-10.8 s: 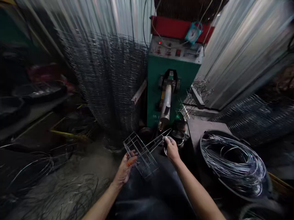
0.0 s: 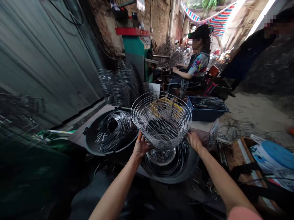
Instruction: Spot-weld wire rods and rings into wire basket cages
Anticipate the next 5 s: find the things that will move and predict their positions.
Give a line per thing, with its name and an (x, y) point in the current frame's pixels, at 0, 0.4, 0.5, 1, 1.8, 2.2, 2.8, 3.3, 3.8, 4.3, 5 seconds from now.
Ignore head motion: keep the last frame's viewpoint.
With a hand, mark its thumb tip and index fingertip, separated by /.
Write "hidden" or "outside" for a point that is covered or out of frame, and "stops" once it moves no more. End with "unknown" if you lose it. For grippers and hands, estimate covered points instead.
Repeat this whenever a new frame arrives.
stack of nested wire basket frames: (162, 121) (167, 125) (175, 124) (175, 124) (173, 126) (168, 125) stops
curved wire basket frame: hidden hidden hidden hidden hidden (168, 85) hidden outside outside outside outside
large thin wire ring: hidden hidden hidden hidden hidden hidden hidden hidden hidden (100, 94) outside
left hand: (141, 132)/(148, 132) (146, 132)/(150, 133) (151, 132)/(151, 131) (157, 137)/(154, 131) (166, 152)/(167, 133) (90, 177)/(86, 159) unknown
right hand: (186, 136)/(184, 134) (195, 138)/(192, 135) (194, 135)/(193, 131) (197, 130)/(195, 128) (176, 115)/(178, 117) (175, 98)/(171, 94) outside (100, 132)/(100, 126) (118, 112)/(120, 111) (99, 94)/(103, 94) (22, 217)/(31, 210)

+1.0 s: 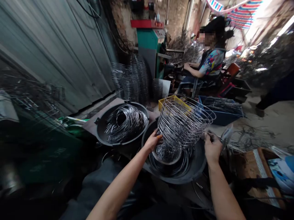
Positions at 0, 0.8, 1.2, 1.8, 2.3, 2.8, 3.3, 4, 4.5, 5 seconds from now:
stack of nested wire basket frames: (183, 125) (182, 126) (176, 125) stops
curved wire basket frame: hidden hidden (183, 83) hidden outside outside outside outside outside outside
large thin wire ring: hidden hidden hidden hidden hidden hidden (112, 87) (32, 206) outside outside
left hand: (163, 136)/(161, 129) (172, 153)/(174, 133) (98, 165)/(96, 148) unknown
right hand: (208, 134)/(205, 131) (186, 116)/(189, 118) (190, 97)/(185, 93) outside (109, 124)/(110, 118) (127, 106)/(129, 106) (111, 87)/(115, 87) (42, 189)/(49, 184) outside/(36, 219) outside

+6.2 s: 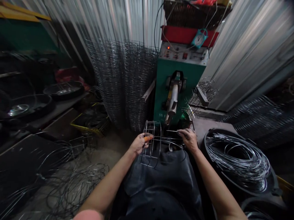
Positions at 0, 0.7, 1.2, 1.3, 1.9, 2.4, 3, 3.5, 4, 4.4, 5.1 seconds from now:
curved wire basket frame: (151, 144) (157, 136) (158, 135) (158, 135) (159, 135) (159, 136) (160, 137) (160, 133) stops
large thin wire ring: (166, 137) (168, 131) (169, 130) (169, 130) (170, 129) (169, 129) (172, 130) (172, 127) (172, 126) (172, 125) (173, 124)
left hand: (154, 137)/(152, 137) (160, 129)/(157, 130) (161, 127)/(158, 128) (161, 127)/(158, 128) (162, 126)/(160, 127) (163, 126)/(160, 127) (163, 126)/(160, 126) (162, 124)/(159, 125) (163, 122)/(160, 124) stops
right hand: (179, 132)/(176, 131) (178, 129)/(175, 129) (178, 128)/(175, 128) (178, 128)/(175, 128) (179, 126)/(176, 127) (172, 130)/(169, 130) (179, 131)/(177, 130) (181, 129)/(179, 129) (181, 128)/(180, 128) stops

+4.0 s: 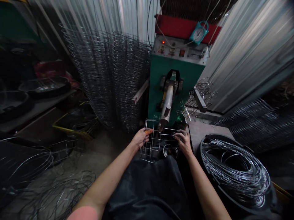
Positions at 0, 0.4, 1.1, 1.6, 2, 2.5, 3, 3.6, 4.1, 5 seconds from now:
curved wire basket frame: (151, 141) (151, 140) (150, 140) (150, 139) (134, 163) (144, 197) (156, 174) (149, 158) (150, 149) (152, 145)
large thin wire ring: (165, 134) (166, 133) (166, 131) (164, 134) (161, 154) (172, 179) (174, 166) (166, 153) (162, 143) (164, 138)
left hand: (155, 130)/(151, 131) (155, 128)/(152, 129) (156, 128)/(152, 128) (152, 133)/(149, 133) (126, 156)/(125, 156) (130, 161)/(141, 166) (141, 163)/(141, 154) (150, 152)/(147, 144) (151, 142)/(147, 140) (154, 135)/(150, 135)
right hand: (176, 135)/(174, 135) (175, 133)/(173, 134) (175, 133)/(174, 133) (174, 138)/(172, 138) (182, 164)/(184, 151) (168, 210)/(165, 205) (175, 184)/(171, 189) (176, 151)/(177, 145) (165, 137)/(166, 138) (164, 130)/(165, 132)

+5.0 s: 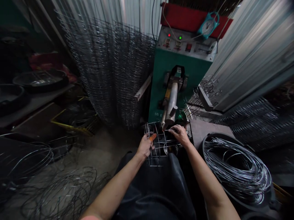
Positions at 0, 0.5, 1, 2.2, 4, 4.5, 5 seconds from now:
curved wire basket frame: (156, 144) (157, 143) (156, 141) (156, 139) outside (151, 212) (156, 207)
large thin wire ring: (168, 137) (172, 135) (169, 134) (168, 132) (165, 168) (155, 169) (157, 165)
right hand: (168, 129)/(169, 130) (177, 136)/(180, 138) (171, 131)/(174, 134) (169, 128)/(173, 131) (187, 139)/(183, 134) (172, 143)/(168, 138) (173, 141)/(167, 133)

